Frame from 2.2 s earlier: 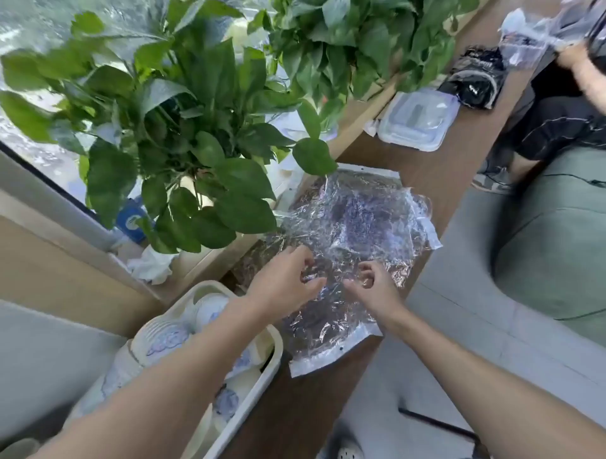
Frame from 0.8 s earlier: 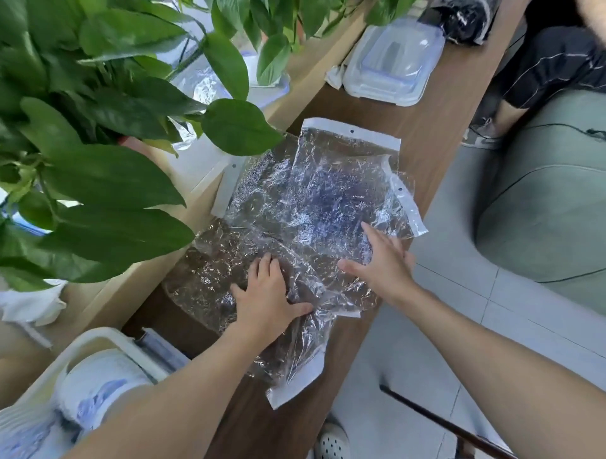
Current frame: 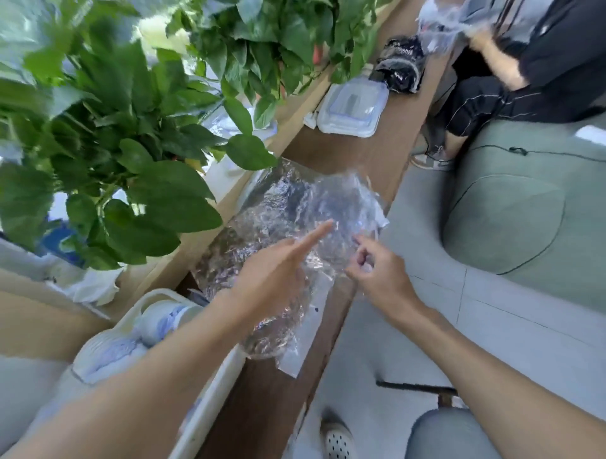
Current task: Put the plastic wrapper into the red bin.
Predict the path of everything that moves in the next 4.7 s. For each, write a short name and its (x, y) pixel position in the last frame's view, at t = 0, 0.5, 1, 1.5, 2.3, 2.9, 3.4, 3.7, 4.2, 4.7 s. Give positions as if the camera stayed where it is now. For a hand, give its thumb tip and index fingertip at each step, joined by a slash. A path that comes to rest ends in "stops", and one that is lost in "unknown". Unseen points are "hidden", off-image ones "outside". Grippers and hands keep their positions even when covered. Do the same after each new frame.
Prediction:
clear plastic wrappers with white strips: (298, 274) outside outside hidden outside outside outside outside stops
left hand: (296, 261)/(331, 214) outside unknown
right hand: (350, 261)/(354, 264) outside unknown

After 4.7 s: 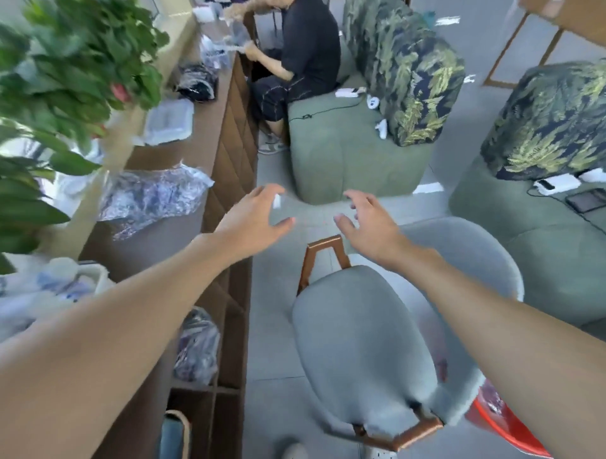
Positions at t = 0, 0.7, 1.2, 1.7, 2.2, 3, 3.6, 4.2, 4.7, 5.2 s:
clear plastic wrappers with purple print: (151, 196) (151, 196) (149, 186) (160, 193) (167, 194) (174, 192) (238, 211) (346, 261) outside (589, 414)
left hand: (294, 218)/(282, 189) (170, 222)/(156, 216) (160, 222)/(146, 217) (154, 215)/(137, 213) (163, 217)/(141, 206) (162, 187)/(151, 197) (219, 199)/(219, 189) (345, 240)/(336, 216) outside (570, 405)/(559, 367)
right hand: (337, 212)/(345, 191) (189, 196)/(193, 187) (165, 203)/(157, 187) (176, 207)/(179, 190) (180, 207)/(176, 178) (195, 204)/(183, 180) (255, 209)/(235, 183) (359, 272)/(356, 242) outside outside

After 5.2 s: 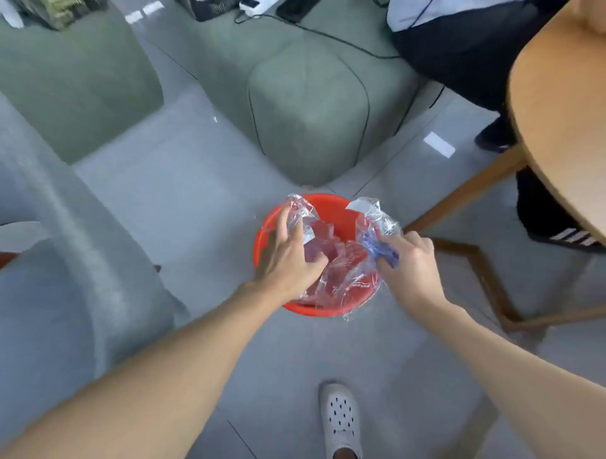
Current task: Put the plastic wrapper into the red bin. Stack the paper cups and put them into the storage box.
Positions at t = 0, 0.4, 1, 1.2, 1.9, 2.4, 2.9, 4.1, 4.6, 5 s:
clear plastic wrappers with purple print: (346, 246) (315, 250) (316, 264) (315, 260) (303, 264) (303, 264) hidden hidden hidden hidden
left hand: (323, 251)/(301, 212) (321, 264)/(297, 233) (318, 286)/(306, 251) (322, 284)/(310, 247) (260, 221)/(244, 156) unknown
right hand: (386, 258)/(378, 242) (338, 259)/(335, 249) (323, 280)/(325, 255) (325, 274)/(330, 253) (286, 215)/(298, 183) unknown

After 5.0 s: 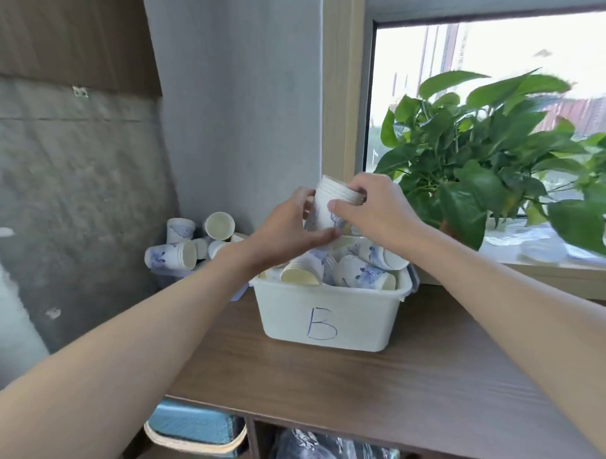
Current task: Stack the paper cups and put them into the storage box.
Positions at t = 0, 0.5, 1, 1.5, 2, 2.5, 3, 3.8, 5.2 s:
stack of blue-patterned paper cups: (333, 203) (294, 207) (278, 227) (244, 260) (201, 308) (178, 318) (169, 318) (139, 313) (147, 311)
blue-patterned paper cups: (305, 268) (305, 268) (301, 267) (321, 234) (219, 266) (184, 292) hidden hidden hidden
left hand: (339, 231)/(325, 201) (307, 228)/(287, 196) (286, 248)/(270, 214) (257, 283)/(239, 240) (215, 329)/(196, 278) (192, 328)/(172, 294) (184, 330)/(160, 301) (154, 316)/(122, 300) (162, 323)/(132, 297)
right hand: (331, 204)/(345, 208) (314, 219)/(333, 190) (305, 277)/(310, 263) (343, 224)/(341, 224) (235, 244)/(233, 245) (186, 276)/(185, 279) (173, 291)/(181, 284) (148, 259)/(160, 261) (170, 276)/(172, 266)

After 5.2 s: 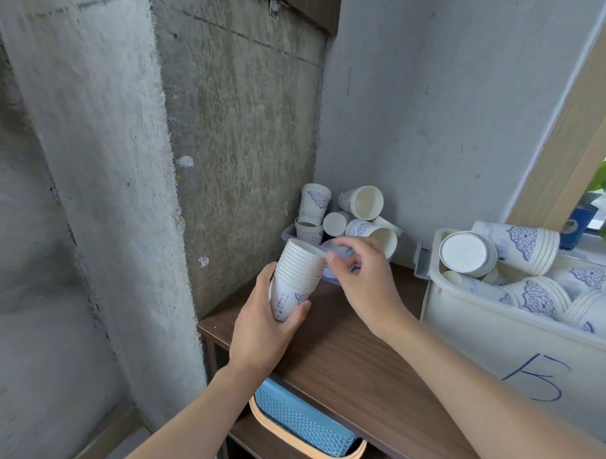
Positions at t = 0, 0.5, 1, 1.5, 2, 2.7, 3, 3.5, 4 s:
stack of blue-patterned paper cups: (294, 285) (294, 286) (294, 285) (295, 287) (297, 291) (286, 288) (281, 285) stops
blue-patterned paper cups: (372, 237) (372, 237) (366, 226) (339, 228) (321, 241) hidden hidden hidden hidden
left hand: (309, 304)/(283, 264) (310, 305)/(284, 265) (311, 305)/(283, 266) (308, 307)/(288, 275) (313, 309)/(292, 271) (305, 299)/(279, 272) (296, 295)/(266, 267) stops
right hand: (329, 252)/(329, 240) (348, 253)/(353, 241) (362, 246)/(357, 230) (358, 223)/(355, 215) (332, 239)/(326, 233) (307, 249)/(300, 242) (335, 220)/(333, 206) (334, 219)/(340, 209) (343, 222)/(348, 205)

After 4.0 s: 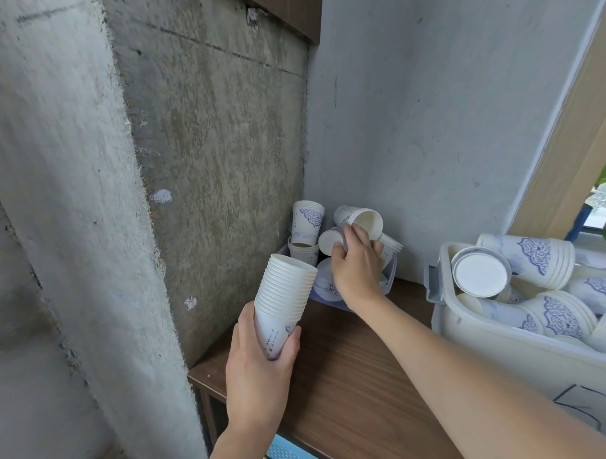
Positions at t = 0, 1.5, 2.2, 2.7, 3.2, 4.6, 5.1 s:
stack of blue-patterned paper cups: (277, 322) (285, 324) (307, 327) (317, 328) (309, 326) (295, 329) (298, 328)
blue-patterned paper cups: (306, 222) (306, 222) (306, 222) (306, 222) (306, 222) (306, 222) (332, 239)
white storage box marked B: (532, 345) (532, 345) (532, 345) outside outside stops
left hand: (299, 332)/(263, 303) (306, 336)/(271, 308) (325, 344)/(293, 307) (334, 346)/(301, 310) (327, 340)/(297, 311) (320, 343)/(283, 327) (322, 345)/(288, 329)
right hand: (341, 241)/(344, 222) (309, 272)/(301, 266) (367, 293)/(375, 261) (429, 301)/(444, 264) (391, 295)/(399, 265) (330, 241)/(346, 217) (332, 233)/(351, 237)

